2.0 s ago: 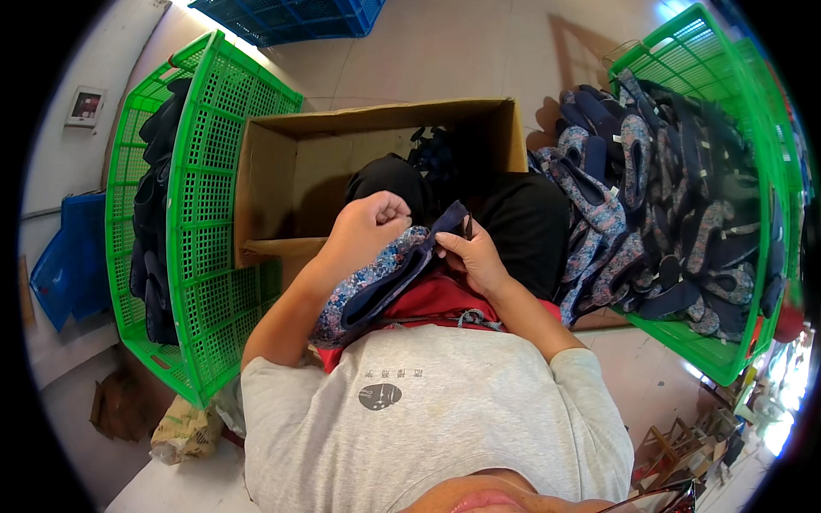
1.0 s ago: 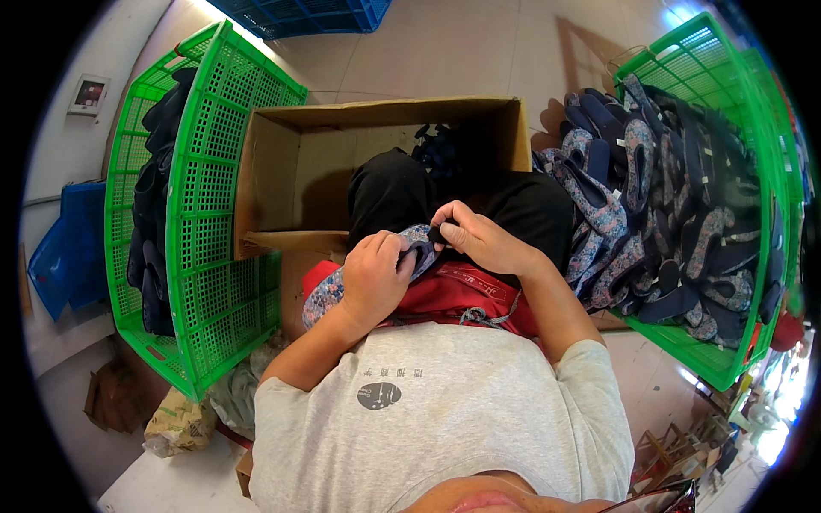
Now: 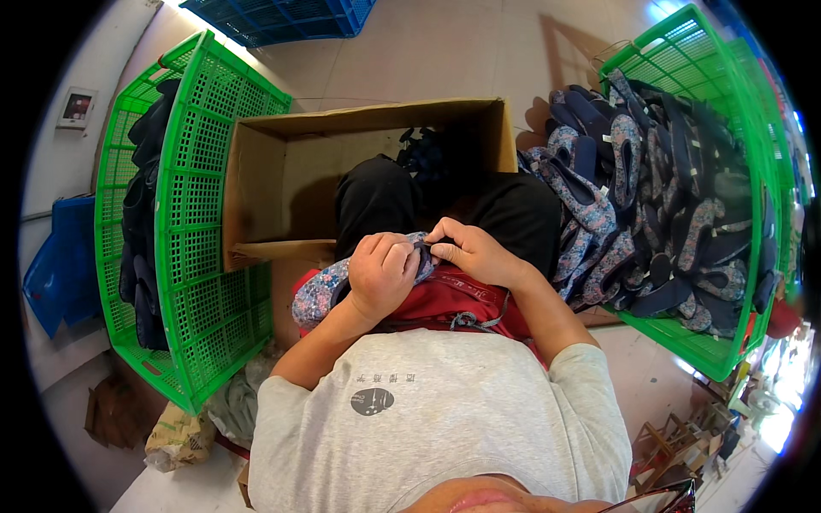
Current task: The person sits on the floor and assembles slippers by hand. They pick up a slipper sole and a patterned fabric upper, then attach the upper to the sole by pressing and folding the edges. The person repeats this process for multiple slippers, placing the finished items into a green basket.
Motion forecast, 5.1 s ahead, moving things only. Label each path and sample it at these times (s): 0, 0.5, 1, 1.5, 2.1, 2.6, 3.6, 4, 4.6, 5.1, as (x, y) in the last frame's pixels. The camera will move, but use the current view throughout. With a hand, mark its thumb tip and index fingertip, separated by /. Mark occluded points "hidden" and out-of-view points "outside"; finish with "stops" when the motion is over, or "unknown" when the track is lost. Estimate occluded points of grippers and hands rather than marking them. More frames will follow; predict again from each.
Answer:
navy and floral fabric slipper: (328, 285) (329, 285) (330, 284) (330, 284) (332, 287) (370, 287) (382, 271) stops
small black thread snips: (436, 241) (437, 245) (442, 242) (462, 244) (464, 242) (472, 234) (432, 255) (430, 244) (434, 236) (434, 235)
left hand: (413, 251)/(409, 251) (415, 250)/(411, 253) (416, 251)/(411, 252) (411, 249)/(408, 249) (410, 250)/(419, 235) (414, 264)/(434, 249) (423, 216)/(419, 223) (428, 217)/(424, 223) (437, 219)/(429, 226) (438, 219)/(431, 227)
right hand: (433, 250)/(432, 243) (434, 251)/(432, 247) (436, 248)/(433, 246) (439, 266)/(441, 236) (445, 254)/(451, 246) (452, 244)/(459, 235) (435, 258)/(431, 260) (430, 246)/(430, 253) stops

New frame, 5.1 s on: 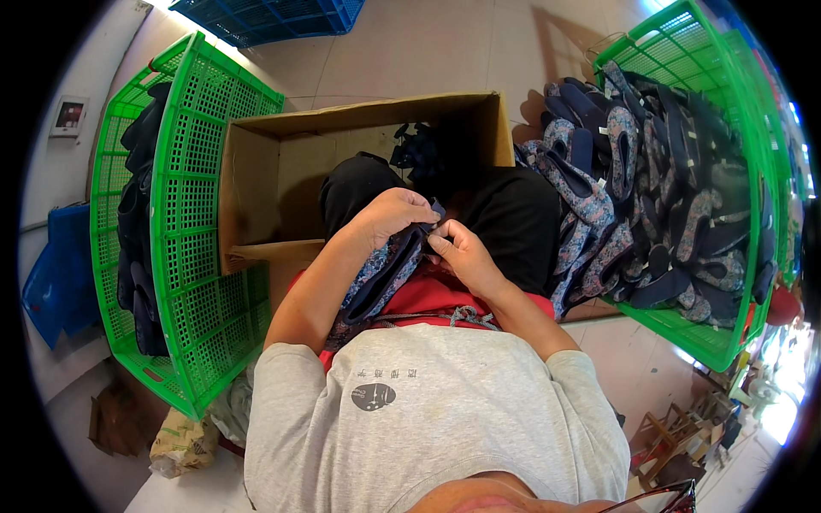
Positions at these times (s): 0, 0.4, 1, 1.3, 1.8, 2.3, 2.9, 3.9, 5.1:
navy and floral fabric slipper: (382, 272) (382, 273) (385, 268) (384, 271) (388, 268) (390, 268) (390, 269) (395, 270) (399, 258)
small black thread snips: (434, 232) (434, 231) (451, 222) (447, 222) (452, 235) (436, 239) stops
left hand: (437, 216)/(430, 224) (436, 214)/(431, 221) (425, 202)/(417, 191) (431, 225)/(425, 222) (430, 204)/(427, 205) (432, 203)/(431, 203) (434, 201)/(430, 202) (439, 203)/(435, 202) (392, 265)/(388, 240)
right hand: (430, 239)/(431, 245) (430, 238)/(432, 244) (458, 223)/(450, 232) (457, 224)/(447, 230) (457, 240)/(451, 243) (439, 243)/(435, 245) (438, 244)/(434, 244) (439, 244)/(436, 242) (430, 246)/(427, 236)

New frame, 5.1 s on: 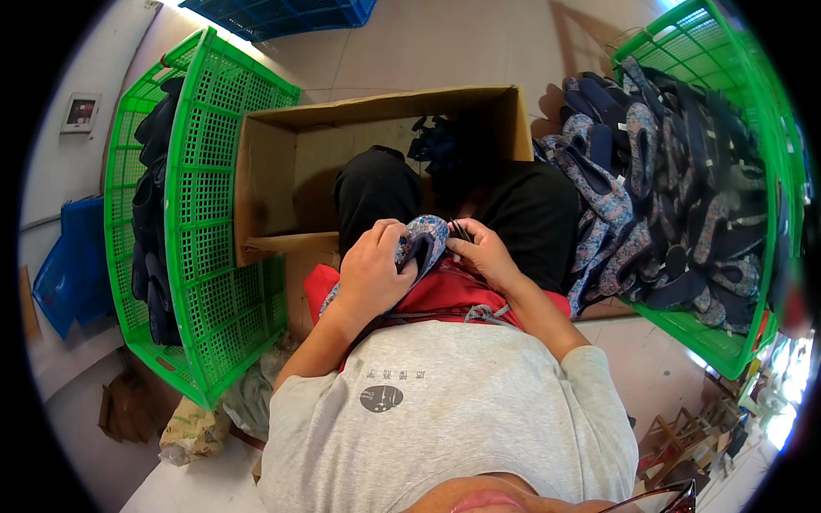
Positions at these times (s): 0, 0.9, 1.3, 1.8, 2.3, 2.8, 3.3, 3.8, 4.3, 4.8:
navy and floral fabric slipper: (416, 253) (467, 213) (465, 182) (449, 221) (450, 254) (465, 263) (409, 215) (415, 214) (410, 224) (405, 224)
small black thread snips: (459, 232) (502, 177) (505, 164) (498, 174) (487, 199) (460, 193) (459, 206) (460, 209) (453, 215) (452, 216)
left hand: (408, 259)/(404, 234) (451, 238)/(450, 215) (437, 184)/(445, 133) (427, 192)/(448, 158) (447, 226)/(461, 229) (458, 261)/(483, 244) (396, 181)/(391, 153) (409, 177)/(405, 172) (372, 183)/(384, 184) (379, 181)/(375, 167)
right hand: (447, 241)/(444, 231) (461, 197)/(474, 157) (470, 170)/(482, 135) (481, 180)/(484, 168) (473, 224)/(476, 222) (437, 218)/(432, 214) (435, 205)/(430, 207) (431, 225)/(442, 218) stops

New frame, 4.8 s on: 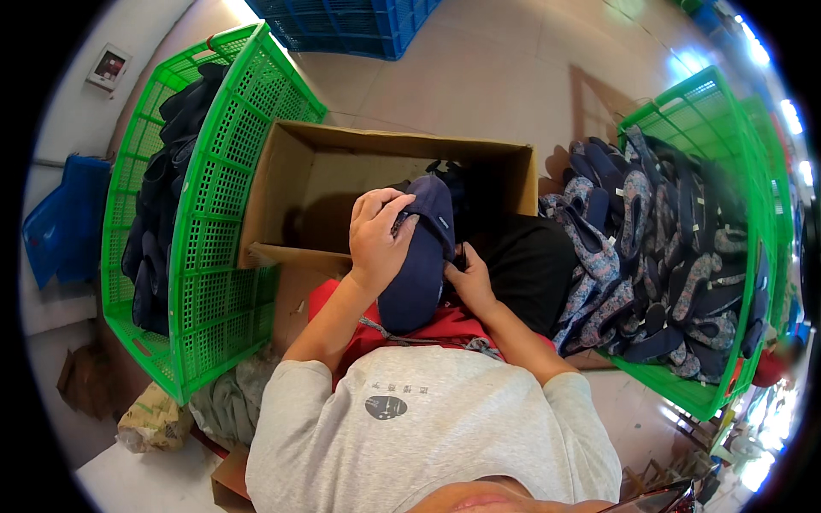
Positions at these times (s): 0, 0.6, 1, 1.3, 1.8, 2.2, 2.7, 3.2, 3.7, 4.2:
navy and floral fabric slipper: (421, 256) (429, 264) (428, 276) (431, 277) (431, 276) (435, 268) (438, 268) (444, 277) (443, 271) (401, 257)
small black thread snips: (460, 256) (468, 234) (456, 232) (457, 232) (458, 232) (488, 218) (485, 205) (463, 228) hidden hidden
left hand: (407, 213)/(408, 200) (423, 222)/(425, 213) (430, 227)/(433, 219) (434, 227)/(437, 219) (433, 226)/(432, 217) (431, 228)/(429, 219) (439, 236)/(444, 233) (448, 241)/(452, 240) (445, 242)/(441, 244) (373, 217)/(364, 208)
right hand: (441, 264)/(448, 260) (466, 238)/(472, 223) (454, 243)/(459, 228) unknown

